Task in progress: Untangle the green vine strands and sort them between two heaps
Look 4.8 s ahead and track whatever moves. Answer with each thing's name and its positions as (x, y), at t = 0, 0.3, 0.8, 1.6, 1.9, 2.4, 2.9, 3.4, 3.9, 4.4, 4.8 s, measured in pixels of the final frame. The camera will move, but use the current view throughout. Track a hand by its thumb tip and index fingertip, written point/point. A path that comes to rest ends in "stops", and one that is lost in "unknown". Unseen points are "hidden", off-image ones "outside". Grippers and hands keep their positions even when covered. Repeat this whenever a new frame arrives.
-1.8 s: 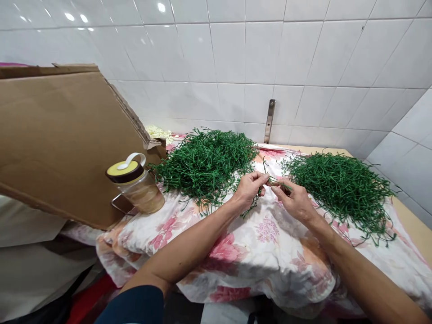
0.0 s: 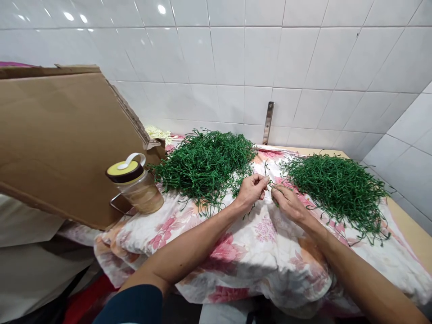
tangled bunch of green vine strands: (263, 189) (263, 189) (263, 188) (264, 188) (262, 188) (250, 190) (256, 193) (264, 193) stops
left hand: (272, 177)/(266, 186) (271, 176)/(265, 185) (271, 177)/(266, 186) (271, 176)/(266, 185) (271, 176)/(265, 184) (263, 168)/(258, 176) (273, 175)/(266, 182) (278, 184)/(272, 187) (279, 187)/(272, 191) (277, 182)/(270, 189) (276, 182)/(269, 188)
right hand: (272, 190)/(276, 200) (269, 190)/(272, 200) (271, 189)/(270, 193) (273, 192)/(277, 199) (270, 191)/(275, 201) (281, 184)/(278, 190) (339, 165)/(342, 160) (282, 185)/(278, 183) (278, 190)/(278, 193) (275, 191)/(274, 194) (275, 192)/(274, 196)

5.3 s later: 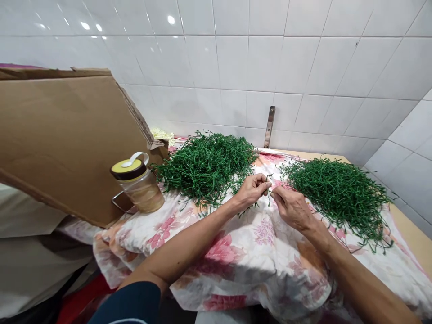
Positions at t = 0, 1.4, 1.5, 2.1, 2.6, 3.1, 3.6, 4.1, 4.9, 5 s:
tangled bunch of green vine strands: (263, 193) (261, 193) (262, 194) (264, 192) (265, 191) (268, 192) (266, 191) (253, 188) (263, 190) (264, 191)
left hand: (277, 183)/(267, 187) (275, 181)/(268, 190) (276, 182)/(268, 191) (276, 182)/(267, 192) (273, 183)/(265, 192) (275, 186)/(267, 196) (270, 181)/(262, 191) (265, 171)/(260, 180) (275, 180)/(268, 190) (276, 181)/(268, 190)
right hand: (274, 194)/(274, 199) (271, 192)/(268, 190) (269, 193)/(266, 194) (277, 186)/(274, 198) (274, 189)/(278, 203) (273, 191)/(272, 203) (266, 198)/(273, 211) (280, 187)/(277, 191) (278, 191)/(277, 183) (273, 194)/(272, 192)

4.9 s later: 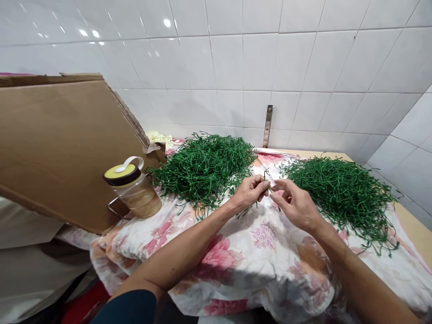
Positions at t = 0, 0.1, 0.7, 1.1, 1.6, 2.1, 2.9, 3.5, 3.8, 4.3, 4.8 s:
tangled bunch of green vine strands: (261, 192) (262, 192) (265, 193) (265, 192) (248, 195) (252, 189) (276, 195) (272, 189) (276, 193) (268, 184) (279, 192)
left hand: (273, 182)/(266, 192) (274, 183)/(266, 192) (276, 185)/(268, 193) (273, 188)/(265, 196) (265, 175)/(263, 182) (264, 171)/(264, 177) (273, 193)/(280, 183) (268, 189)/(268, 188) (270, 188)/(269, 188) (266, 182)/(265, 183) (273, 187)/(273, 191)
right hand: (276, 193)/(275, 184) (271, 196)/(270, 194) (273, 192)/(273, 200) (270, 194)/(276, 206) (289, 183)/(290, 189) unknown

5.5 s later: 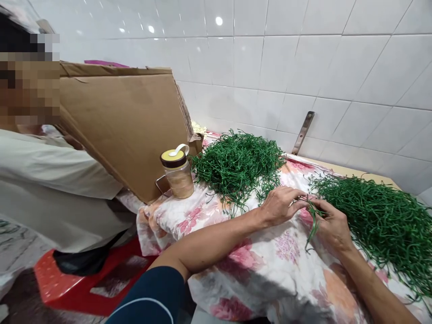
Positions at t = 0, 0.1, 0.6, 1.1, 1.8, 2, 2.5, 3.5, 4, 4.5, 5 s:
tangled bunch of green vine strands: (309, 212) (311, 212) (292, 197) (301, 219) (296, 205) (293, 202) (294, 204) (297, 207) (291, 204) (293, 206) (289, 211)
left hand: (310, 206)/(307, 197) (308, 203)/(306, 197) (304, 192)/(299, 196) (309, 205)/(303, 205) (312, 198)/(305, 201) (308, 194)/(300, 197) (311, 195)/(303, 200) (313, 201)/(304, 207) (310, 199)/(304, 202) (310, 202)/(305, 202) (308, 204)/(304, 207)
right hand: (307, 209)/(305, 203) (307, 208)/(305, 202) (309, 203)/(304, 201) (318, 200)/(314, 198) (316, 201)/(312, 199) (310, 205)/(305, 204) (317, 203)/(313, 205) (313, 204)/(304, 204) (308, 208)/(303, 209) (311, 206)/(308, 215) (317, 207)/(311, 213)

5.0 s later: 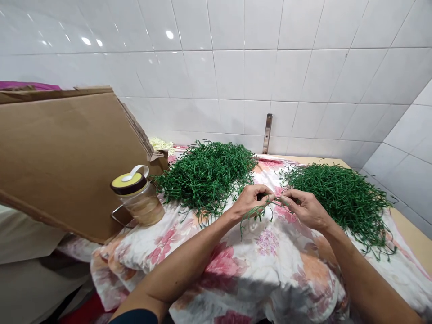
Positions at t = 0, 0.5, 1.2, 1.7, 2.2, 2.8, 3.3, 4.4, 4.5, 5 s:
tangled bunch of green vine strands: (261, 209) (261, 211) (264, 215) (265, 214) (273, 222) (275, 216) (274, 218) (262, 203) (264, 207) (262, 202)
left hand: (276, 198)/(274, 202) (278, 198)/(275, 201) (275, 197)/(272, 201) (276, 199)/(273, 204) (272, 204)/(274, 206) (275, 199)/(273, 200) (271, 201)/(271, 202) (274, 191)/(272, 193) (273, 192)/(273, 194) (276, 193)/(271, 197)
right hand: (283, 199)/(281, 205) (280, 203)/(279, 210) (278, 204)/(277, 203) (276, 203)/(275, 202) (276, 207)/(278, 209) (275, 201)/(279, 207) (274, 206)/(284, 214) (283, 191)/(278, 197) (281, 191)/(276, 198) (272, 201)/(278, 206)

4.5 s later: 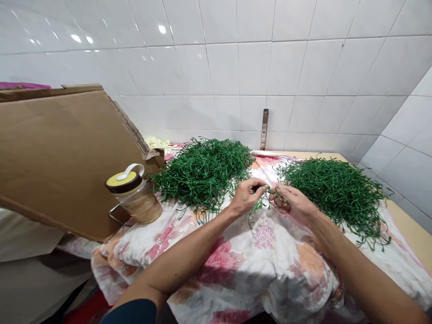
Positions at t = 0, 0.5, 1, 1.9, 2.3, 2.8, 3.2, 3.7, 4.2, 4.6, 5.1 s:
tangled bunch of green vine strands: (260, 202) (257, 197) (257, 197) (263, 207) (252, 187) (250, 195) (263, 194) (257, 198) stops
left hand: (268, 187)/(269, 189) (271, 188)/(267, 192) (270, 187)/(265, 195) (269, 190)/(269, 192) (256, 176)/(254, 182) (265, 180)/(265, 183) (269, 185)/(263, 188) (268, 181)/(261, 190) (271, 187)/(263, 192) (270, 189)/(264, 195) (271, 190)/(265, 196)
right hand: (276, 185)/(272, 193) (267, 196)/(274, 200) (269, 193)/(269, 201) (268, 194)/(277, 203) (276, 188)/(278, 199) (323, 171)/(325, 159) unknown

